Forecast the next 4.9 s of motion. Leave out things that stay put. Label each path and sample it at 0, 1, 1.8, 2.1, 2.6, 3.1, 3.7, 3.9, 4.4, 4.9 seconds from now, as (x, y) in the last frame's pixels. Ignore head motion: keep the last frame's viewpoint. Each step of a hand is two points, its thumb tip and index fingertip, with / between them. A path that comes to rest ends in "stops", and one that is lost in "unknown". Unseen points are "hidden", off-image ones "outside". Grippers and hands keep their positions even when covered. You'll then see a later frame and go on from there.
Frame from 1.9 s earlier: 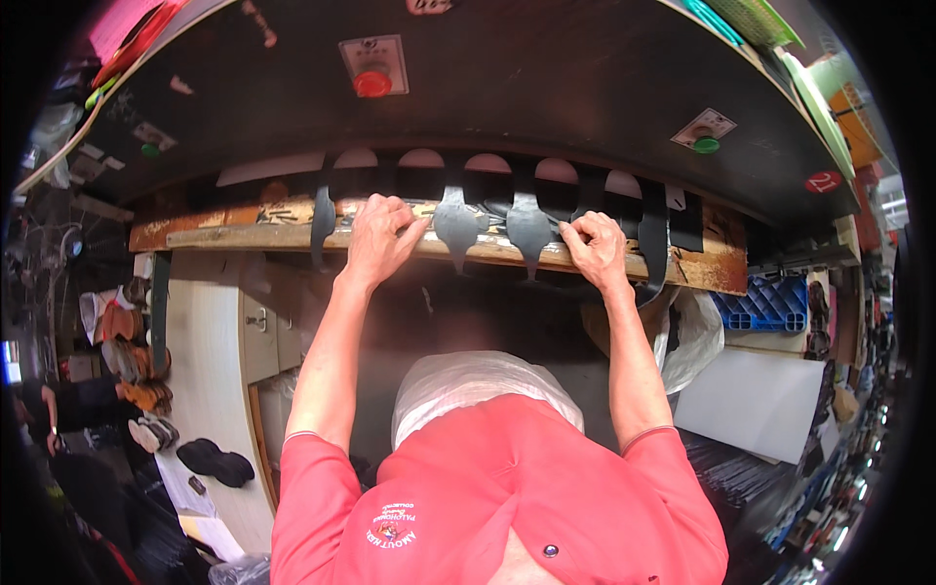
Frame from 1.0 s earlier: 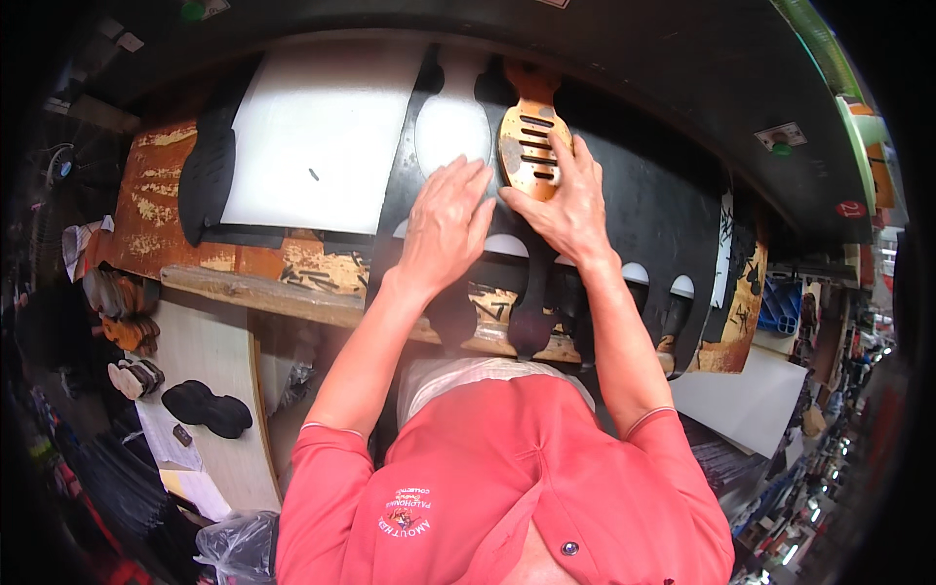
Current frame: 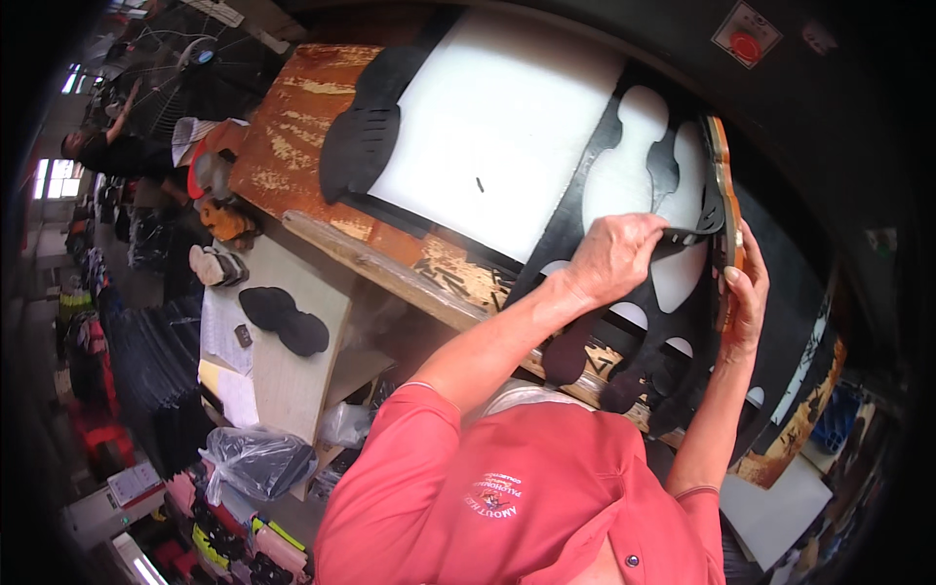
orange sole-shaped cutting die: (724, 212) (733, 233) (716, 212) (732, 203) (732, 203) (732, 203) (732, 203) (732, 203) (738, 189) (769, 223)
black rubber sheet with cutouts: (658, 319) (658, 319) (658, 319) (657, 284) (703, 198) (703, 198) (706, 213) (709, 252) stops
worn wooden sliding tray with white cutting board: (541, 336) (541, 336) (541, 336) (572, 330) (664, 241) (654, 237) (624, 280) (591, 316) stops
black slotted sole piece: (699, 219) (375, 88) stops
left hand: (649, 230)/(655, 218) (577, 231)/(564, 171) (565, 325)/(571, 319) (564, 308)/(562, 309) (617, 181)/(610, 173) (626, 176)/(612, 168) (604, 243)/(596, 238) (607, 275)/(608, 265) (660, 251)/(671, 212) (745, 294)/(745, 274)
right hand: (735, 267)/(737, 218) (704, 277)/(732, 234) (668, 247)/(700, 219) (742, 262)/(745, 268) (779, 272)/(773, 289) (753, 274)/(752, 290) (740, 329)/(737, 339) (745, 312)/(758, 305) (706, 235)/(731, 196) (766, 259)/(768, 220)

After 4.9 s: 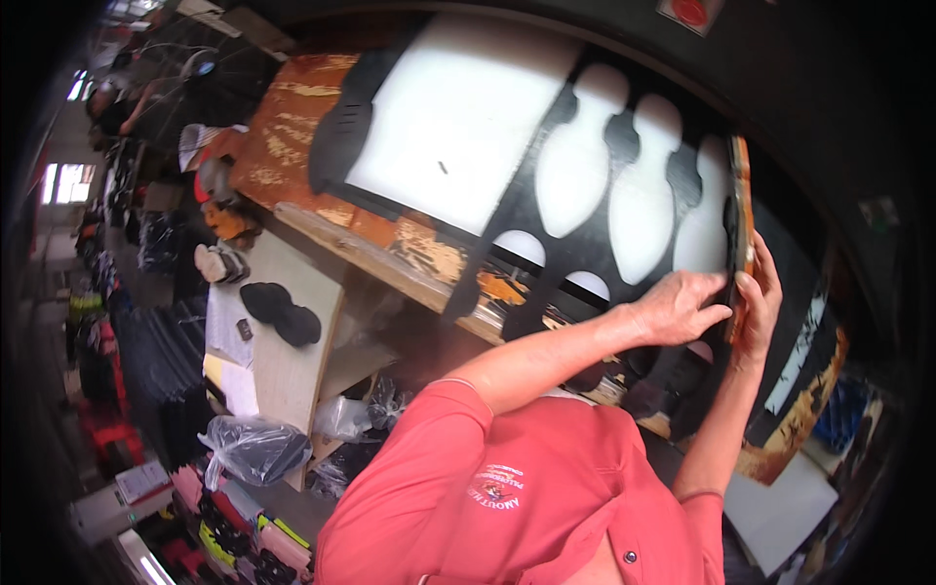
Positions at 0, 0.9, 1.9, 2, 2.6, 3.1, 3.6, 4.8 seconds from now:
orange sole-shaped cutting die: (740, 234) (719, 209) (723, 226) (722, 224) hidden hidden hidden (755, 235)
black rubber sheet with cutouts: (665, 275) (665, 275) (665, 275) (665, 275) (708, 137) (742, 339) stops
worn wooden sliding tray with white cutting board: (541, 329) (541, 329) (541, 329) (541, 329) (631, 218) (657, 198) (671, 200) (608, 381)
black slotted sole piece: (728, 241) (351, 98) (474, 91) stops
left hand: (717, 307)/(720, 286) (373, 131)/(349, 113) (537, 239)/(547, 217) (550, 297)/(553, 293) (612, 187)/(592, 189) (627, 156)/(601, 157) (625, 168)/(604, 168) (685, 290)/(690, 271)
right hand: (741, 271)/(748, 229) (711, 259)/(723, 217) (700, 264)/(727, 245) (698, 263)/(728, 246) (837, 200)/(837, 205) (760, 237)/(763, 244) (772, 240)/(773, 235) (702, 296)/(742, 255)

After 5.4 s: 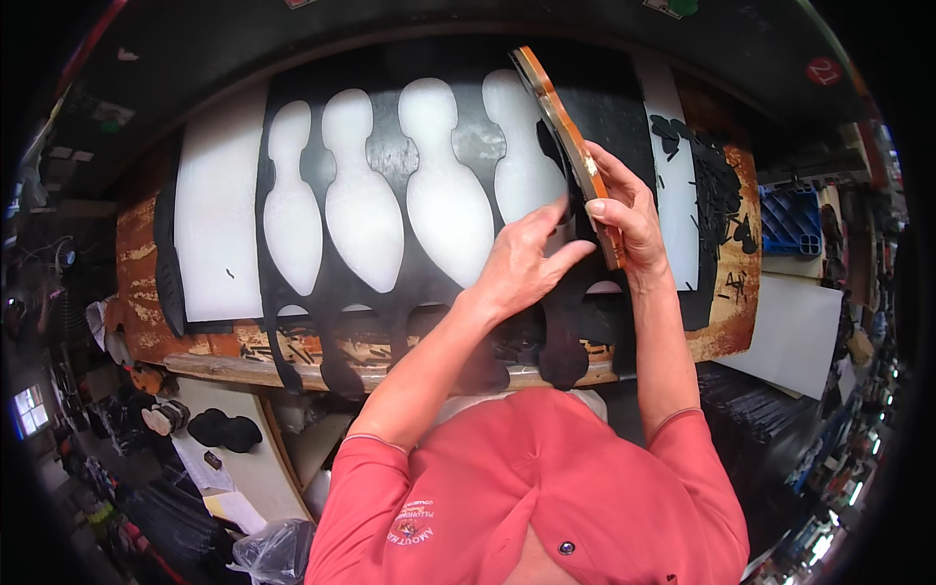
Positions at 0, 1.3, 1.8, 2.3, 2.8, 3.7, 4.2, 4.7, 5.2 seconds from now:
orange sole-shaped cutting die: (567, 143) (593, 143) (589, 146) (574, 141) (536, 105) (536, 105) (536, 105) (495, 165) (545, 174)
black rubber sheet with cutouts: (446, 290) (446, 290) (446, 290) (446, 290) (411, 166) (423, 139) (400, 142) (402, 308) (402, 308)
worn wooden sliding tray with white cutting board: (446, 358) (446, 358) (446, 358) (450, 338) (431, 259) (467, 205) (417, 263) (324, 383) (324, 383)
black slotted sole piece: (557, 161) (162, 263) stops
left hand: (582, 241)/(566, 200) (441, 219)/(417, 169) (393, 213)/(385, 172) (422, 295)/(430, 296) (441, 249)/(430, 257) (446, 179)/(431, 180) (439, 233)/(425, 235) (418, 299)/(421, 291) (506, 225)/(501, 190)
right hand: (593, 202)/(580, 145) (615, 205)/(608, 147) (575, 218)/(593, 164) (561, 207)/(598, 168) (617, 88)/(622, 88) (596, 154)/(599, 158) (588, 196)/(590, 197) (485, 205)/(529, 148) (553, 230)/(570, 173)

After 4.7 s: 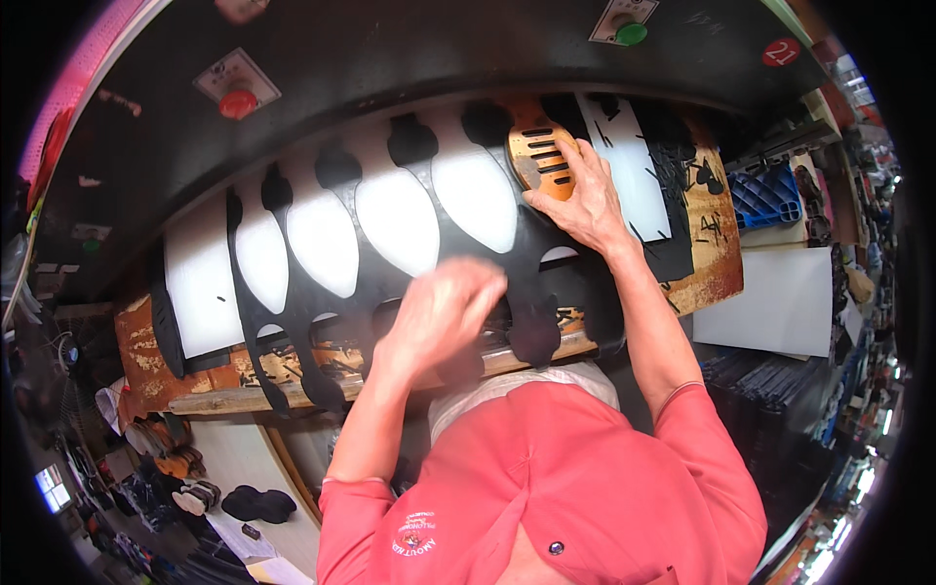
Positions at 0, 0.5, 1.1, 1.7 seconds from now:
orange sole-shaped cutting die: (541, 154) (586, 157) (604, 157) (616, 159)
black slotted sole piece: hidden hidden (562, 188) (248, 262)
left hand: (496, 287)/(493, 282) (553, 214)/(542, 182) (552, 230)/(541, 247) (232, 320)/(222, 314)
right hand: (533, 195)/(561, 140) (599, 209)/(599, 159) (622, 190)/(606, 149) (625, 210)/(631, 165)

